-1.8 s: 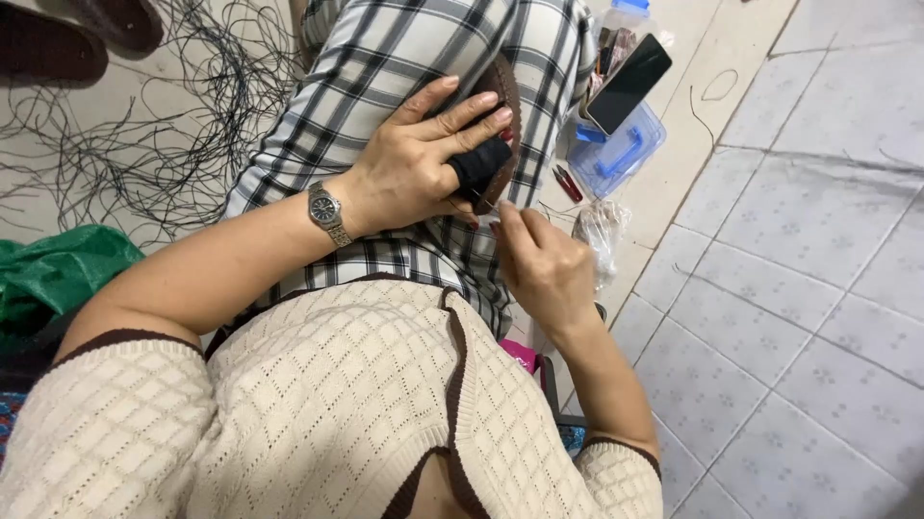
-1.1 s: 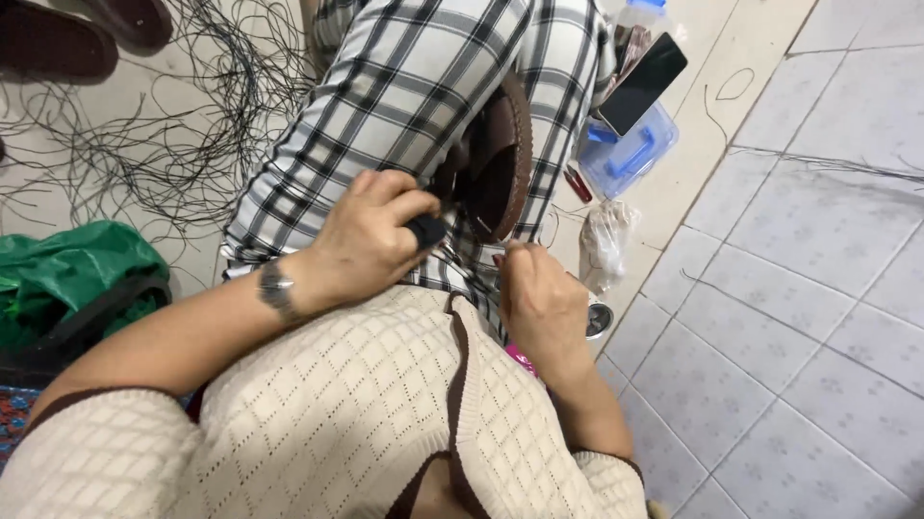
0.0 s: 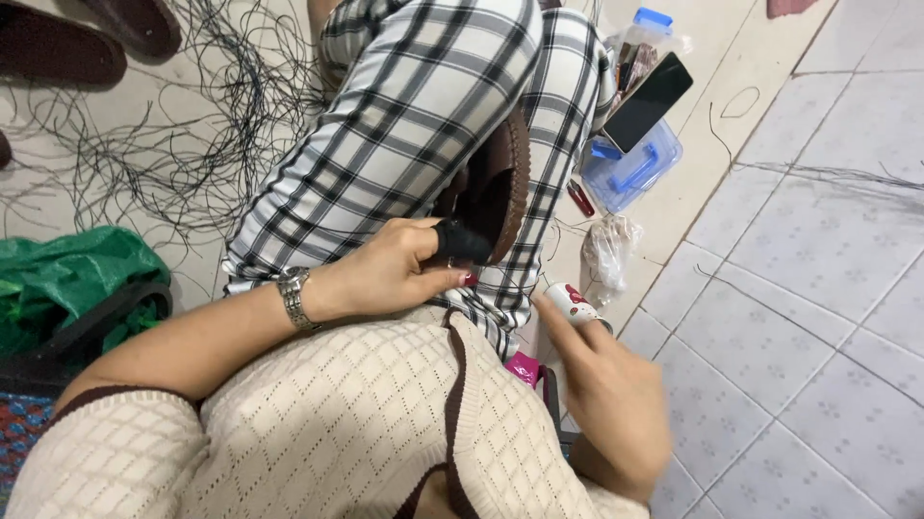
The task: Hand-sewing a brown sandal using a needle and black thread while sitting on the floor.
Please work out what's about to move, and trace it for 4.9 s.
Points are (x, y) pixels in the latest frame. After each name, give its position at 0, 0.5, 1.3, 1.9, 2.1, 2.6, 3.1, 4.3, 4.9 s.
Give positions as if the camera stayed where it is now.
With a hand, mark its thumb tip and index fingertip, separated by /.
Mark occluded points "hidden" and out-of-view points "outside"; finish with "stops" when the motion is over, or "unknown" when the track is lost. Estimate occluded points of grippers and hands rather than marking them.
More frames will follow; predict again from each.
sewing awl with wooden handle: (543, 296) (559, 317) (738, 351) (526, 290) (527, 289) (480, 341) (516, 278) (516, 264) (509, 273)
black sewing thread: (505, 274) (500, 287) (603, 298) (479, 268) (481, 262) (469, 294) (390, 207) hidden hidden
left hand: (465, 273)/(467, 267) (481, 262)/(483, 228) (265, 112)/(219, 139) (458, 279)/(439, 289) (473, 243)/(427, 245) (473, 274)/(435, 267) (331, 156)/(254, 150) (502, 226)/(466, 231) (451, 289)/(433, 281)
right hand: (563, 333)/(540, 289) (522, 320)/(527, 317) (758, 348)/(752, 351) (483, 271)/(486, 274) (489, 264)/(488, 275) (467, 352)/(455, 329) (525, 289)/(502, 261) (521, 281)/(510, 255) (518, 301)/(507, 279)

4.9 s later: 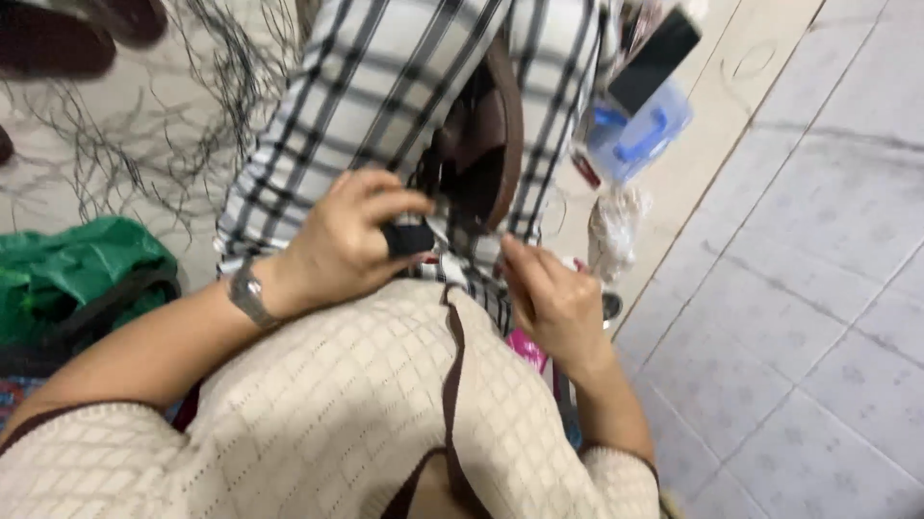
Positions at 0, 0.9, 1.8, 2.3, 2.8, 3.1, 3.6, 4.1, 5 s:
sewing awl with wooden handle: (500, 242) (542, 287) (522, 292) (539, 289) (783, 305) (547, 212) (520, 249) (526, 251) (532, 253)
black sewing thread: hidden (487, 264) (478, 254) (473, 268) (627, 258) (485, 227) (467, 240) (476, 218) hidden
left hand: (437, 259)/(419, 251) (459, 235)/(471, 211) (454, 229)/(463, 181) (436, 250)/(439, 242) (105, 31)/(75, 31) (459, 260)/(423, 239) (449, 250)/(402, 245) (462, 188)/(434, 200) (470, 254)/(500, 174)
right hand: (510, 271)/(498, 248) (508, 291)/(510, 275) (484, 274)/(486, 273) (504, 290)/(499, 292) (767, 277)/(799, 275) (532, 181)/(564, 134) (482, 232)/(489, 218) (487, 230)/(486, 242) (530, 262)/(501, 224)

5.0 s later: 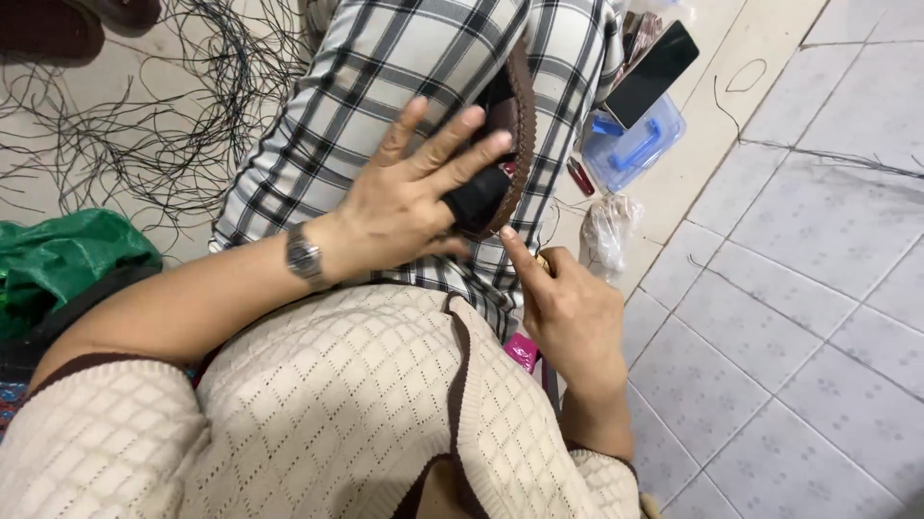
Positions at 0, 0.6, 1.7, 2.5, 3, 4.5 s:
brown sandal: (505, 133) (505, 134) (491, 146) stops
sewing awl with wooden handle: (537, 259) (526, 248) (500, 241) (562, 305) (560, 294) (749, 321)
black sewing thread: hidden hidden (483, 253) (496, 273) (501, 272) (666, 271)
left hand: (474, 257)/(510, 180) (490, 235)/(480, 201) (454, 283)/(467, 277) (471, 242)/(483, 212) (476, 242)/(478, 214) (248, 73)/(230, 110)
right hand: (533, 268)/(507, 229) (537, 270)/(520, 236) (518, 267)/(509, 246) (516, 298)/(518, 293) (522, 296)/(526, 280) (755, 292)/(758, 301)

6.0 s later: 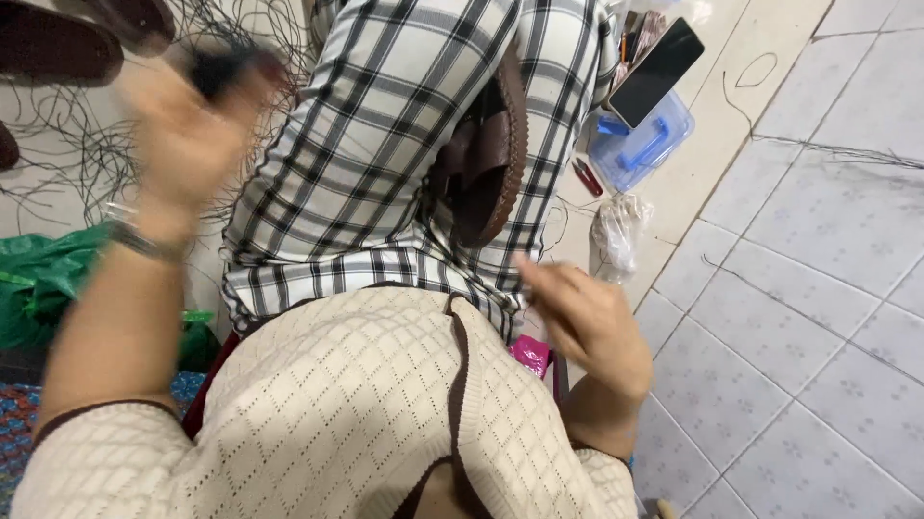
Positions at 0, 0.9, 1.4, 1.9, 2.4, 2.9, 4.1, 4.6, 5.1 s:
brown sandal: (485, 147) (505, 133) (502, 125) (501, 131) (486, 151) stops
sewing awl with wooden handle: (540, 288) (521, 243) (539, 256) (500, 227) (496, 250) (499, 249) (516, 304) (548, 289) (688, 322)
black sewing thread: hidden hidden hidden hidden (474, 243) (480, 247) (463, 267) (482, 280) (600, 268)
left hand: (263, 78)/(231, 78) (483, 245)/(467, 197) (476, 179)/(459, 192) (484, 241)/(477, 184) (450, 292)/(457, 286) (460, 267)/(474, 246) (448, 291)/(448, 282) (457, 294)/(462, 281) (208, 55)/(195, 48)
right hand: (529, 303)/(512, 274) (528, 264)/(511, 228) (526, 261)/(509, 234) (510, 252)/(500, 229) (509, 269)/(501, 252) (516, 276)/(505, 256) (498, 309)/(476, 276) (528, 293)/(506, 281) (698, 290)/(698, 291)

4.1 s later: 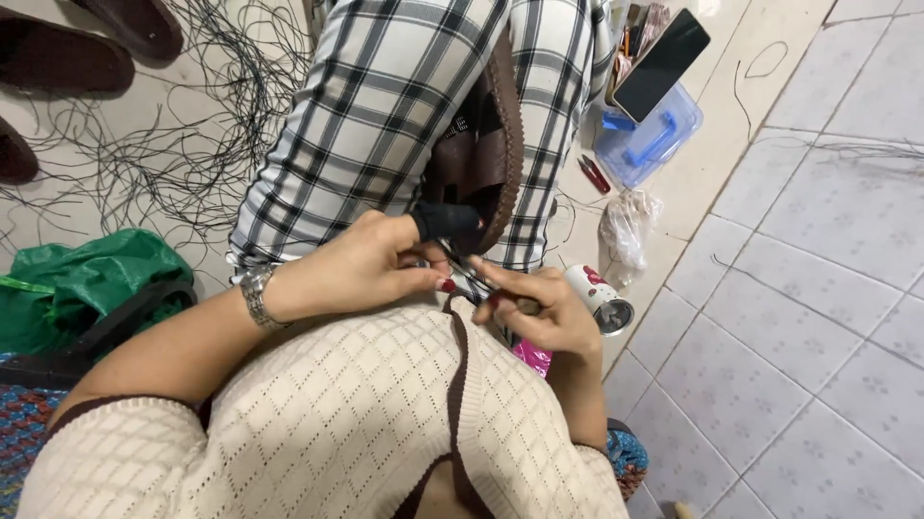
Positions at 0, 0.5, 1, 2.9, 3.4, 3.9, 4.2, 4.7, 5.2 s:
brown sandal: (479, 147) (479, 147) (479, 147) (487, 130) (486, 121) stops
sewing awl with wooden handle: (517, 301) (550, 287) (695, 318) (506, 232) (562, 187) (562, 181) (554, 180) (553, 178) (552, 262)
black sewing thread: (462, 265) (482, 278) (601, 264) hidden hidden hidden hidden hidden hidden
left hand: (447, 289)/(447, 280) (455, 292)/(460, 278) (209, 63)/(196, 57) (216, 73)/(212, 77) unknown
right hand: (499, 307)/(476, 274) (530, 291)/(508, 279) (704, 285)/(705, 285) (497, 201)/(514, 152) (548, 163)/(565, 137) (538, 171)/(556, 144) (532, 170)/(551, 143) (533, 167)/(553, 141) (545, 278)/(544, 236)

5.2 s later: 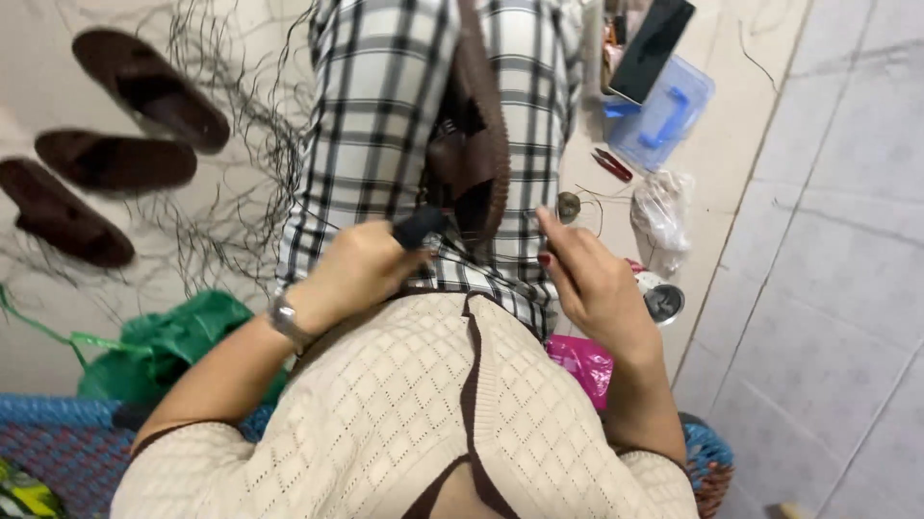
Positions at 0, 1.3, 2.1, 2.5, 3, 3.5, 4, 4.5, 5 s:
sewing awl with wooden handle: (552, 242) (511, 245) (490, 236) (501, 238) (541, 259) (558, 274) (555, 286) (544, 267) (892, 294)
black sewing thread: hidden hidden hidden (476, 242) (501, 255) (503, 265) (499, 263) (489, 253) (635, 239)
left hand: (425, 262)/(412, 253) (486, 240)/(466, 208) (465, 264)/(449, 253) (455, 271)/(475, 254) (471, 255)/(486, 229) (480, 237)/(484, 222) (482, 239)/(478, 222) (458, 232)/(463, 224) (239, 122)/(210, 143)
right hand: (550, 259)/(538, 219) (530, 263)/(495, 233) (510, 260)/(499, 241) (522, 254)/(506, 237) (576, 307)/(536, 255) (514, 283)/(526, 256) (511, 286)/(513, 284) (512, 264)/(501, 261) (897, 242)/(890, 264)

